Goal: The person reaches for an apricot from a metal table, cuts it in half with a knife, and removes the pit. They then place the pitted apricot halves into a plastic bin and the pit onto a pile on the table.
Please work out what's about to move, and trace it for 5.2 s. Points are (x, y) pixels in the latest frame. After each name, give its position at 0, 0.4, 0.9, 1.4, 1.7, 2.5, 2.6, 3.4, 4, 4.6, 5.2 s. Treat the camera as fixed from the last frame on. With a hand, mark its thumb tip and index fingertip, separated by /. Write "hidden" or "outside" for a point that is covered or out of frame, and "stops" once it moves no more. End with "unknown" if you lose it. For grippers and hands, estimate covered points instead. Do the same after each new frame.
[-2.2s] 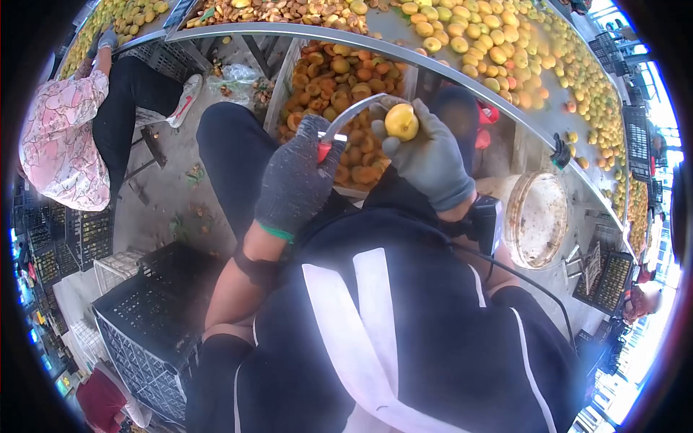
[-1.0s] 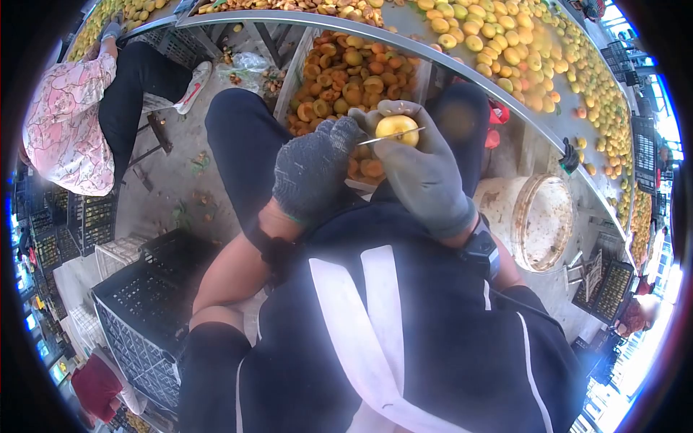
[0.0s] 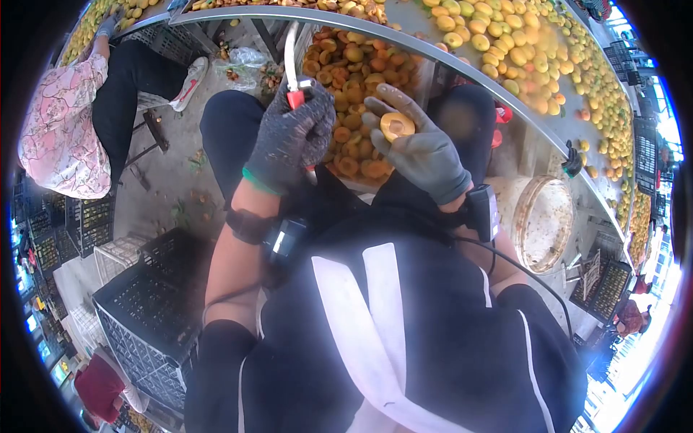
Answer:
curved knife with red handle: (295, 91) (295, 72) (274, 74) (316, 85) (280, 82) (188, 129) (188, 131) (217, 101) (241, 119) (269, 112) (247, 87)
yellow apricot: (397, 127) (369, 168) (379, 182) (364, 194) (381, 153) (310, 144) (302, 147) (361, 146) (364, 170) (368, 175) (382, 156)
left hand: (328, 102)/(324, 97) (328, 73)/(331, 69) (314, 66)/(317, 64) (349, 87)/(354, 80) (311, 58)/(324, 55) (210, 106)/(217, 107) (213, 107)/(222, 105) (225, 69)/(257, 70) (252, 85)/(284, 99) (291, 84)/(317, 106) (276, 47)/(301, 58)
right hand: (403, 121)/(382, 93) (367, 179)/(342, 143) (375, 161)/(345, 157) (361, 180)/(342, 167) (382, 136)/(366, 126) (306, 125)/(282, 131) (296, 125)/(275, 128) (348, 154)/(348, 123) (352, 178)/(344, 150) (350, 190)/(352, 152) (384, 139)/(370, 138)

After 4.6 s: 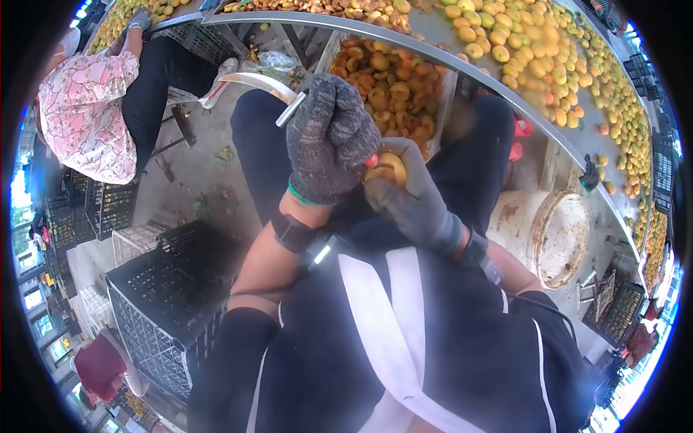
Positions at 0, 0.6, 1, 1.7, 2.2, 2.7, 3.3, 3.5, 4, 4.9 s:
curved knife with red handle: (298, 106) (279, 82) (260, 88) (302, 104) (334, 104) (342, 110) (423, 123) (409, 95) (427, 130) (427, 142)
yellow apricot: (387, 172) (400, 156) (420, 48) hidden hidden hidden hidden hidden hidden hidden
yellow apricot: (500, 53) (500, 53) (500, 53) (500, 53) (517, 62) (472, 65) (451, 96) (443, 108) (445, 146) (455, 151)
left hand: (318, 83)/(340, 104) (305, 49)/(328, 60) (277, 63)/(295, 76) (321, 91)/(322, 105) (354, 95)/(355, 108) (365, 117)/(365, 114) (412, 134)/(416, 132) (398, 116)/(398, 104) (413, 155)/(409, 131) (413, 166)/(410, 130)
right hand: (369, 186)/(373, 150) (403, 139)/(390, 139) (424, 21)/(411, 31) (418, 99)/(411, 95) (513, 60)/(514, 46) (471, 69)/(466, 35) (459, 103)/(433, 93) (469, 104)/(448, 88) (449, 163)/(448, 119) (440, 157)/(454, 130)

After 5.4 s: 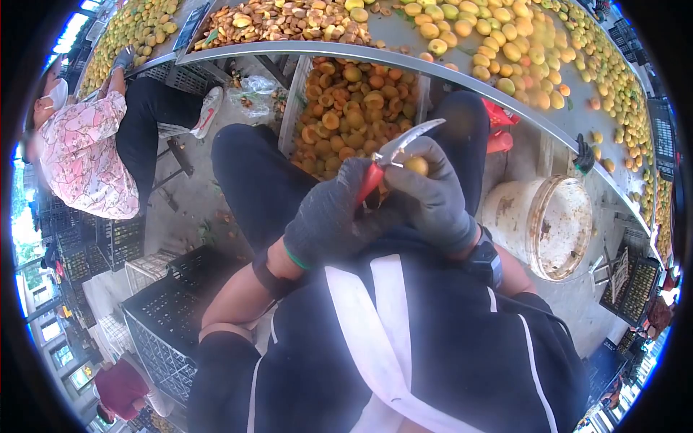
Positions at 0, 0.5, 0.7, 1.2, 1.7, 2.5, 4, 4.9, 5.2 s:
curved knife with red handle: (379, 166) (382, 167) (382, 171) (381, 170) (356, 146) (347, 184) (365, 152) (372, 132) (367, 131)
yellow apricot: (414, 168) (409, 164) (408, 169) (402, 165) (382, 149) (423, 170) (384, 142) (389, 117) (382, 124)
left hand: (388, 211)/(371, 164) (379, 188)/(364, 160) (375, 196)/(363, 162) (378, 198)/(377, 160) (370, 170)/(360, 134) (361, 203)/(362, 183) (372, 174)/(357, 151) (371, 148)/(358, 130) (357, 151)/(347, 133)
right hand: (393, 176)/(400, 156) (394, 179)/(394, 141) (396, 186)/(397, 133) (390, 183)/(383, 128) (389, 145)/(373, 120) (404, 196)/(412, 147) (377, 145)/(371, 119) (385, 113)/(374, 96) (378, 123)/(367, 104)

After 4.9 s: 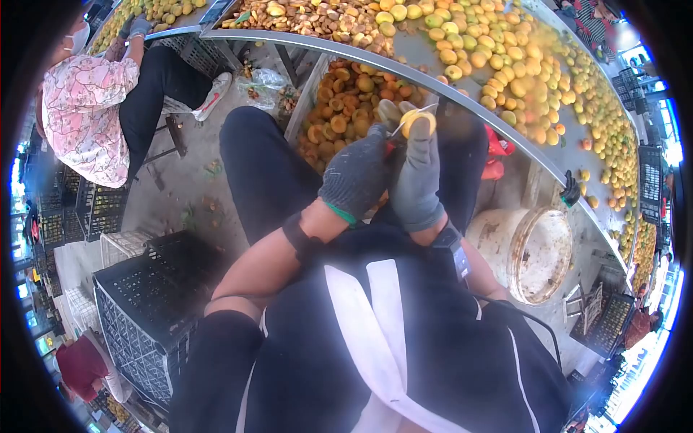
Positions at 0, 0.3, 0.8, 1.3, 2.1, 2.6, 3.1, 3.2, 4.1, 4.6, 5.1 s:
curved knife with red handle: (392, 136) (385, 135) (383, 132) (376, 138) (375, 134) (380, 140) (363, 138) (335, 129) (344, 140) (333, 130) (364, 150)
yellow apricot: (418, 123) (409, 129) (400, 129) (394, 137) (390, 133) (396, 142) (400, 130) (403, 128) (388, 147) (434, 135) (418, 147)
left hand: (389, 151)/(379, 133) (373, 153)/(367, 135) (369, 146)/(370, 126) (362, 146)/(363, 137) (360, 147)/(360, 133) (360, 153)/(366, 136) (365, 152)/(362, 139) (357, 148)/(355, 133) (393, 160)/(393, 124) (368, 150)/(372, 133) (394, 173)/(391, 128)
right hand: (415, 119)/(403, 104) (404, 128)/(394, 110) (417, 124)/(392, 113) (399, 133)/(381, 127) (399, 128)/(373, 121) (395, 134)/(380, 130) (388, 129)/(387, 112) (389, 137)/(396, 111) (410, 140)/(392, 132) (460, 130)/(420, 116) (426, 147)/(401, 126)

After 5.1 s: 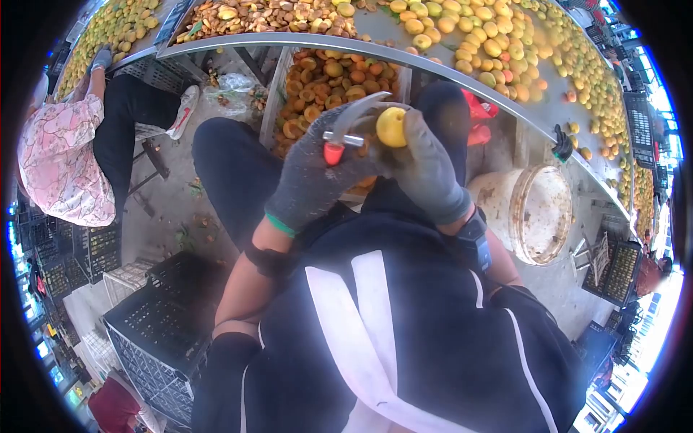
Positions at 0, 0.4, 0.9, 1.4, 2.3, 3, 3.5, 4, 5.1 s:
curved knife with red handle: (337, 141) (324, 142) (338, 169) (338, 177) (341, 179) (348, 146) (312, 122) (336, 153) (272, 131)
yellow apricot: (394, 127) (401, 136) (394, 146) (394, 157) (391, 164) (393, 125) (386, 111) (355, 161) (297, 141)
left hand: (373, 159)/(362, 111) (361, 167)/(344, 123) (353, 179)/(340, 161) (336, 182)/(339, 163) (338, 180)/(342, 156) (342, 153)/(346, 131) (329, 134)/(327, 118) (368, 183)/(362, 121) (287, 133)/(320, 116)
right hand: (403, 126)/(373, 107) (389, 151)/(391, 111) (385, 165)/(392, 116) (383, 187)/(385, 132) (386, 191)/(389, 134) (390, 135)/(389, 92) (399, 100)/(372, 94) (368, 146)/(343, 144) (376, 125)/(342, 127)

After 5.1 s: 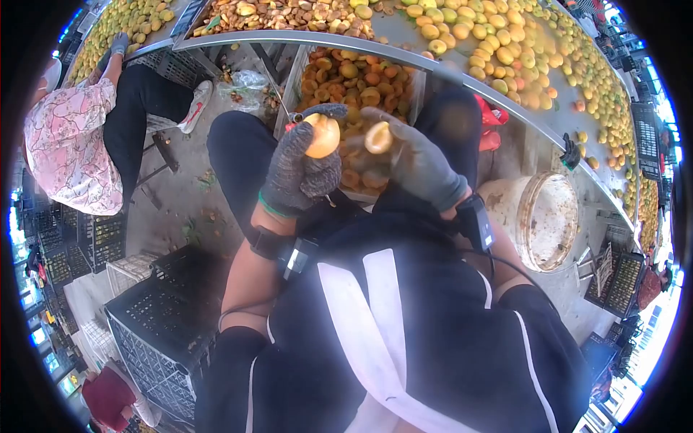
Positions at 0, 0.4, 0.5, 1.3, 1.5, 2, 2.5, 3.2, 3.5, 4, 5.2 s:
curved knife with red handle: (295, 123) (324, 123) (312, 122) (294, 114) (290, 111) (278, 117) (283, 123) (312, 139) (299, 131) (274, 114) (281, 110)
yellow apricot: (319, 135) (356, 138) (375, 136) (370, 180) (372, 180) (373, 189) (373, 191) (361, 213) (362, 211) (372, 178) hidden
left hand: (311, 126)/(342, 113) (345, 125)/(360, 111) (336, 122)/(350, 106) (308, 88)/(328, 66) (300, 82)/(324, 58) (293, 96)/(318, 82) (302, 102)/(321, 92) (333, 122)/(350, 116) (320, 111)/(338, 104) (267, 79)/(289, 71) (292, 96)/(302, 95)
right hand: (395, 124)/(361, 125) (368, 131)/(352, 126) (379, 131)/(366, 123) (355, 189)/(350, 178) (363, 194)/(352, 174) (363, 199)/(348, 177) (360, 201)/(353, 181) (350, 210)/(341, 201) (352, 224)/(344, 196) (362, 185)/(354, 177) (400, 51)/(398, 48)

